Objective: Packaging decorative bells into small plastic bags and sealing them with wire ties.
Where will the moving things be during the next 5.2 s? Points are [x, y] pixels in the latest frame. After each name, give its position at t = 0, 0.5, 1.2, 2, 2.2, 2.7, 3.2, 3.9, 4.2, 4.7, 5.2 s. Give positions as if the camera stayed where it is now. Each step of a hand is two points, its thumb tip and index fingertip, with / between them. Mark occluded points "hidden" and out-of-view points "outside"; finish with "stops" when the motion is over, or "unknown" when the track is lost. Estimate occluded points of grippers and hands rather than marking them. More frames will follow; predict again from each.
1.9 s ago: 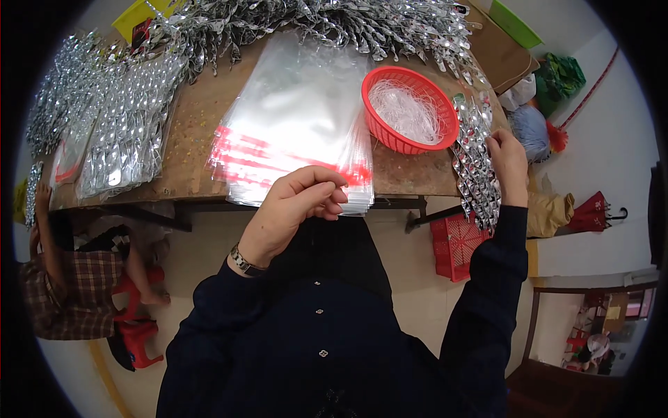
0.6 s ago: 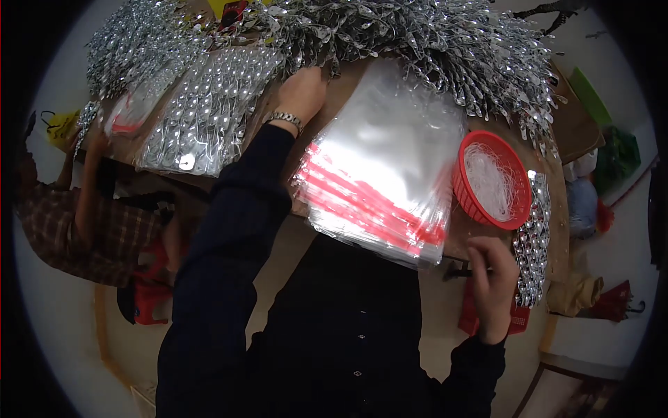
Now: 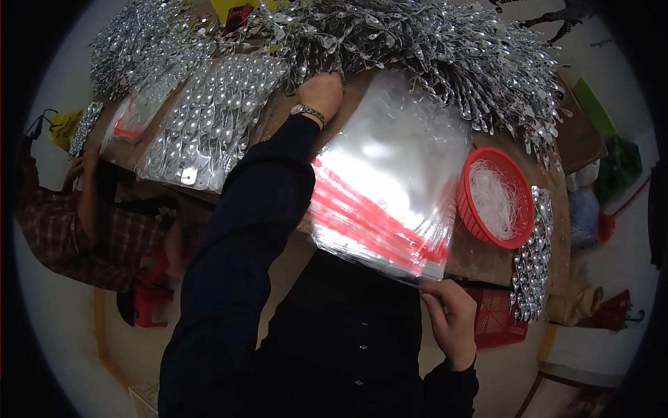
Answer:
silver twisted spiral ornament: hidden hidden hidden [404, 198] [403, 220] [466, 283] [423, 238] [387, 240] [388, 238] [406, 248] [402, 250]
thin white string: hidden hidden hidden hidden hidden hidden hidden [502, 174] [517, 168] [500, 220] [459, 248]
left hand: [339, 86]/[331, 85] [337, 81]/[337, 84] [339, 99]/[336, 101] [378, 258]/[386, 242] [387, 263]/[399, 226] [413, 275]/[436, 259] [416, 260]/[416, 256] [403, 235]/[406, 244] [407, 232]/[411, 238] [435, 236]/[439, 240] [431, 228]/[433, 237]

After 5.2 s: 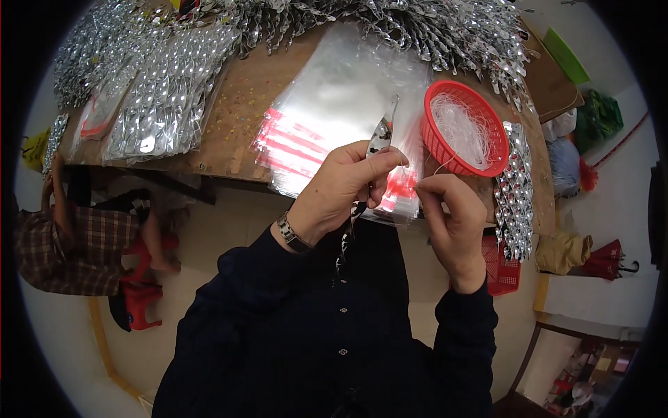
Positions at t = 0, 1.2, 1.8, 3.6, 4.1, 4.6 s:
silver twisted spiral ornament: [367, 183] [381, 166] [389, 177] [396, 188] stops
thin white string: [430, 176] [406, 186] [399, 184] [423, 176] stops
left hand: [394, 155]/[400, 167] [390, 180]/[389, 184] [396, 190]/[397, 190] [397, 201]/[400, 192] unknown
right hand: [427, 192]/[427, 187] [409, 188]/[402, 173] [404, 181]/[400, 180] [425, 187]/[428, 189] stops

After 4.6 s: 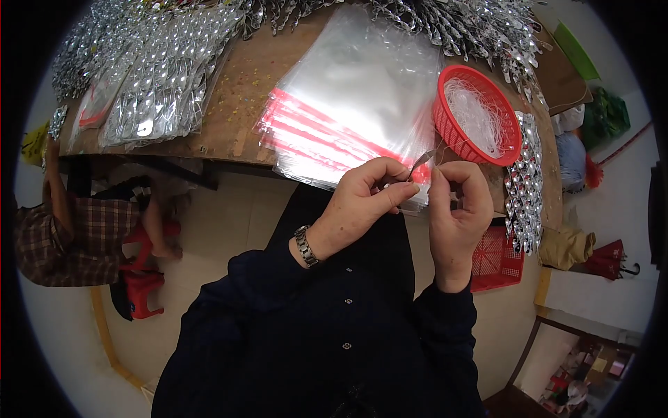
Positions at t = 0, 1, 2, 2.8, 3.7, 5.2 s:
silver twisted spiral ornament: [407, 173] [417, 185] [404, 204] [401, 203] [397, 207] [367, 200]
thin white string: [436, 160] [433, 171] [431, 182] [425, 185] [415, 190] [401, 184]
left hand: [408, 188]/[411, 178] [416, 203]/[417, 193] [408, 193]/[411, 196] [397, 195]/[401, 191] [392, 194]/[393, 198] [369, 140]/[373, 145]
right hand: [437, 173]/[440, 175] [438, 175]/[439, 167] [425, 200]/[425, 199] [423, 200]/[424, 199] [410, 208]/[411, 198] [445, 214]/[448, 206]

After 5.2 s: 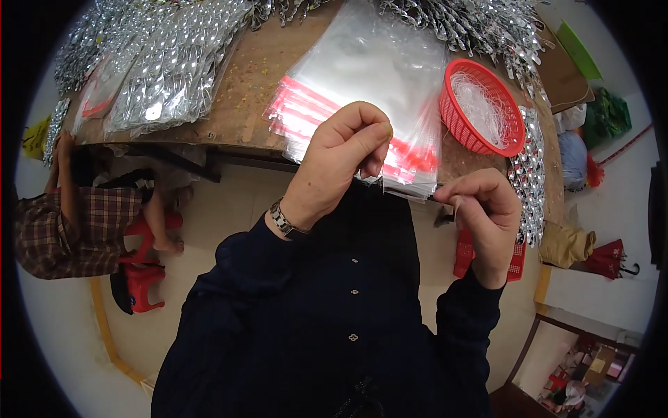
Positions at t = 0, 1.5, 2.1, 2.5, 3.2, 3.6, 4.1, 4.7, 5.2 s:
silver twisted spiral ornament: [378, 185] [407, 195] [406, 189] [399, 190] [395, 191] [392, 193] [395, 188] [407, 187] [413, 194]
thin white string: [412, 169] [424, 171] [414, 167] [402, 173] [397, 175] [395, 177] [396, 175] [407, 183] [424, 176]
left hand: [381, 125]/[385, 131] [409, 172]/[411, 174] [399, 158]/[406, 162] [397, 155]/[405, 158] [397, 154]/[402, 156] [395, 154]/[401, 155] [394, 155]/[401, 157] [404, 170]/[409, 170] [419, 171]/[424, 180]
right hand: [455, 200]/[458, 192] [442, 169]/[441, 169] [425, 174]/[429, 173] [408, 180]/[410, 177] [400, 184]/[404, 180] [394, 189]/[400, 185] [400, 190]/[405, 180] [426, 175]/[428, 153] [437, 174]/[437, 166]

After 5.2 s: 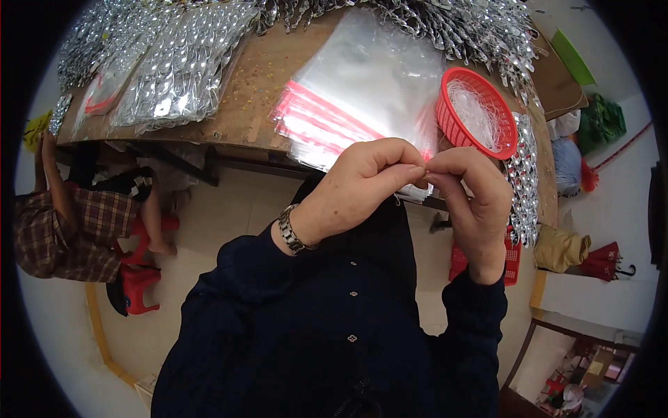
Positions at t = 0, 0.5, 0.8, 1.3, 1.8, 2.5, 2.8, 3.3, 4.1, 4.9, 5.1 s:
thin white string: [424, 175] [426, 177] [431, 175] [423, 164] [426, 171] [438, 157] [422, 163] [420, 171] [422, 178] [424, 174] [420, 178]
left hand: [419, 170]/[423, 179] [422, 170]/[425, 180] [421, 171]/[426, 178] [414, 167]/[416, 172] [418, 172]/[420, 176] [412, 159]/[417, 160] [412, 163]/[417, 166] [416, 169]/[418, 172] [414, 175]/[419, 181] stops

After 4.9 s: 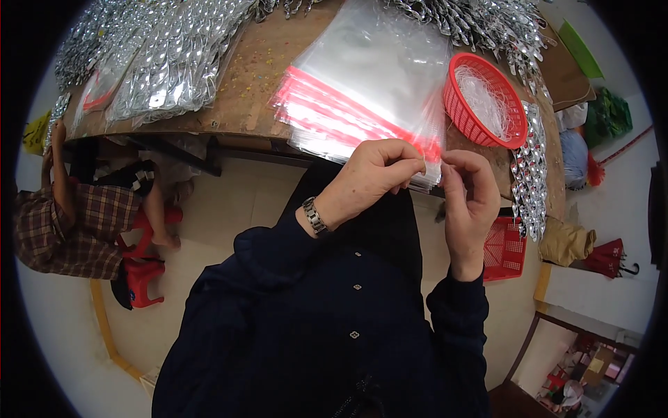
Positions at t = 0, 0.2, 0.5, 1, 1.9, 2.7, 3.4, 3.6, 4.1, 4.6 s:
thin white string: [432, 162] [428, 166] [428, 167] [429, 165] [425, 165] [422, 164] [420, 167] [419, 165] [429, 168] [459, 172]
right hand: [446, 168]/[446, 160] [440, 173]/[439, 167] [439, 171]/[440, 166] [434, 166]/[432, 166] [435, 171]/[436, 166] [430, 169]/[432, 166] [428, 171]/[430, 170] [428, 170]/[430, 169] [446, 165]/[439, 163] [521, 172]/[521, 165]

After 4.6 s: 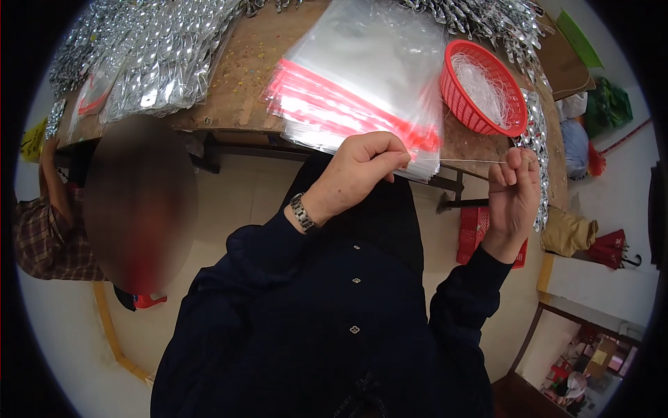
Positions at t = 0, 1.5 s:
thin white string: [457, 161] [470, 174]
left hand: [405, 157]/[406, 165] [412, 179]/[416, 188]
right hand: [522, 160]/[522, 153] [528, 164]/[536, 156]

